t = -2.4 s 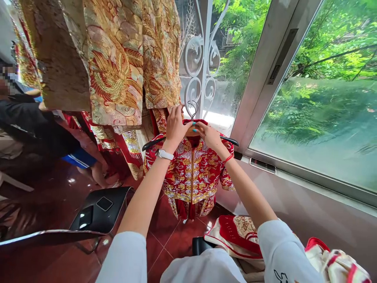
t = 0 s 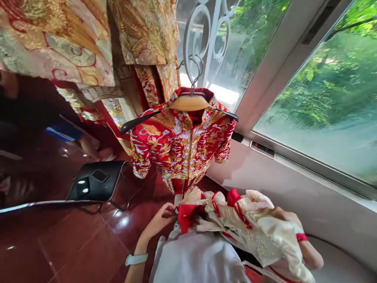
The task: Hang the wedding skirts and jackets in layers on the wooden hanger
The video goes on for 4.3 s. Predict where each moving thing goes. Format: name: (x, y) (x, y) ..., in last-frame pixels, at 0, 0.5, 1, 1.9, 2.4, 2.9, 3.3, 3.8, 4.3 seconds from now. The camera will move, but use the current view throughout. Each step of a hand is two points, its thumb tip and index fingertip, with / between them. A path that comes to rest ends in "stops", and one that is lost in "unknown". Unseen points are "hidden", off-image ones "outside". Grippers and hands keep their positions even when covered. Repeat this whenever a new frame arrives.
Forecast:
cream skirt with red trim: (242, 222) (226, 222) (232, 210) (206, 203) (190, 217) (186, 214) (199, 211) (196, 207) (175, 185)

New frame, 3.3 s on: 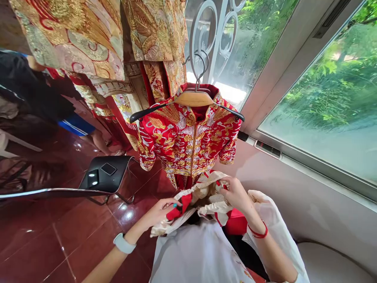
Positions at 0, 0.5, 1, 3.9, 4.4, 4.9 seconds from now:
cream skirt with red trim: (200, 203) (198, 197) (183, 170) (181, 164) (177, 157) (178, 157)
left hand: (176, 209)/(183, 206) (155, 195)/(163, 197) (145, 148)/(153, 142) (132, 125)/(135, 125) (127, 112)/(130, 110) (128, 113)/(130, 106)
right hand: (223, 191)/(218, 190) (230, 167)/(224, 169) (229, 127)/(227, 105) (228, 122)/(229, 107) (230, 120)/(231, 106) (231, 121)/(231, 105)

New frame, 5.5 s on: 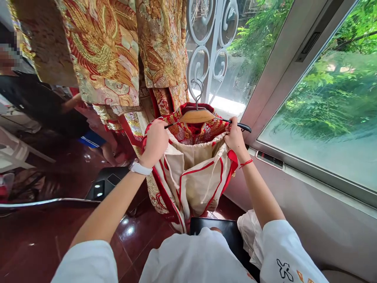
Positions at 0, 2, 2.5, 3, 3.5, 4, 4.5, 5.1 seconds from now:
wooden hanger with black arms: (197, 116) (195, 117) (192, 117) (190, 119) (191, 116) (194, 118) (190, 119) (192, 117)
cream skirt with red trim: (190, 177) (187, 172) (178, 165) (180, 173) (185, 174) (183, 180) (193, 173) (196, 169)
right hand: (226, 138)/(225, 123) (226, 138)/(223, 124) (224, 141)/(220, 128) (220, 143)/(218, 127) (226, 143)/(225, 124) (225, 179)/(219, 172) unknown

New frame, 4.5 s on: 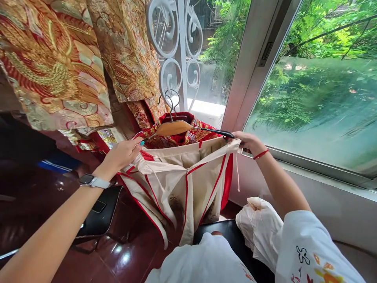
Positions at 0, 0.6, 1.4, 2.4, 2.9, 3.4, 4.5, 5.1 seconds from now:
wooden hanger with black arms: (174, 127) (175, 125) (177, 126) (170, 128) (155, 128) (160, 127) (175, 127) (175, 127)
cream skirt with red trim: (184, 182) (186, 178) (194, 179) (184, 181) (190, 205) (189, 201) (191, 210) (191, 211)
left hand: (140, 146)/(144, 142) (144, 147)/(145, 145) (213, 141)/(223, 128) (175, 149)/(179, 142) (188, 207)/(184, 206) unknown

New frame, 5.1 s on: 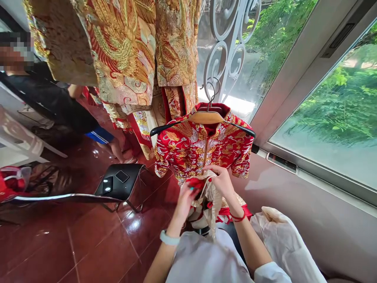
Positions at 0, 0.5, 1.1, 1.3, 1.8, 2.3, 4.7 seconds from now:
cream skirt with red trim: (207, 204) (209, 203) (205, 204) (208, 202) (207, 201) (204, 198) (187, 176)
left hand: (192, 189)/(194, 186) (204, 200)/(202, 198) (123, 224)/(133, 232) (137, 260)/(162, 236) (186, 201)/(192, 188) (184, 196)/(187, 183) unknown
right hand: (213, 181)/(201, 172) (219, 184)/(208, 176) (218, 183)/(216, 178) (218, 178)/(215, 174) (218, 182)/(213, 177) (220, 175)/(216, 154) (216, 133)/(220, 125)

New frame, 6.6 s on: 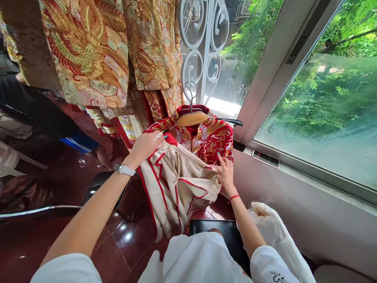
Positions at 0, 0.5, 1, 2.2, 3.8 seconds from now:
cream skirt with red trim: (178, 179) (184, 178) (190, 172) (198, 163) (186, 168)
left hand: (164, 137)/(162, 139) (157, 135)/(155, 139) (158, 136)/(160, 136) (163, 139)/(162, 143) (160, 105)/(166, 111)
right hand: (217, 173)/(215, 156) (235, 155)/(233, 153) (239, 124)/(236, 122) unknown

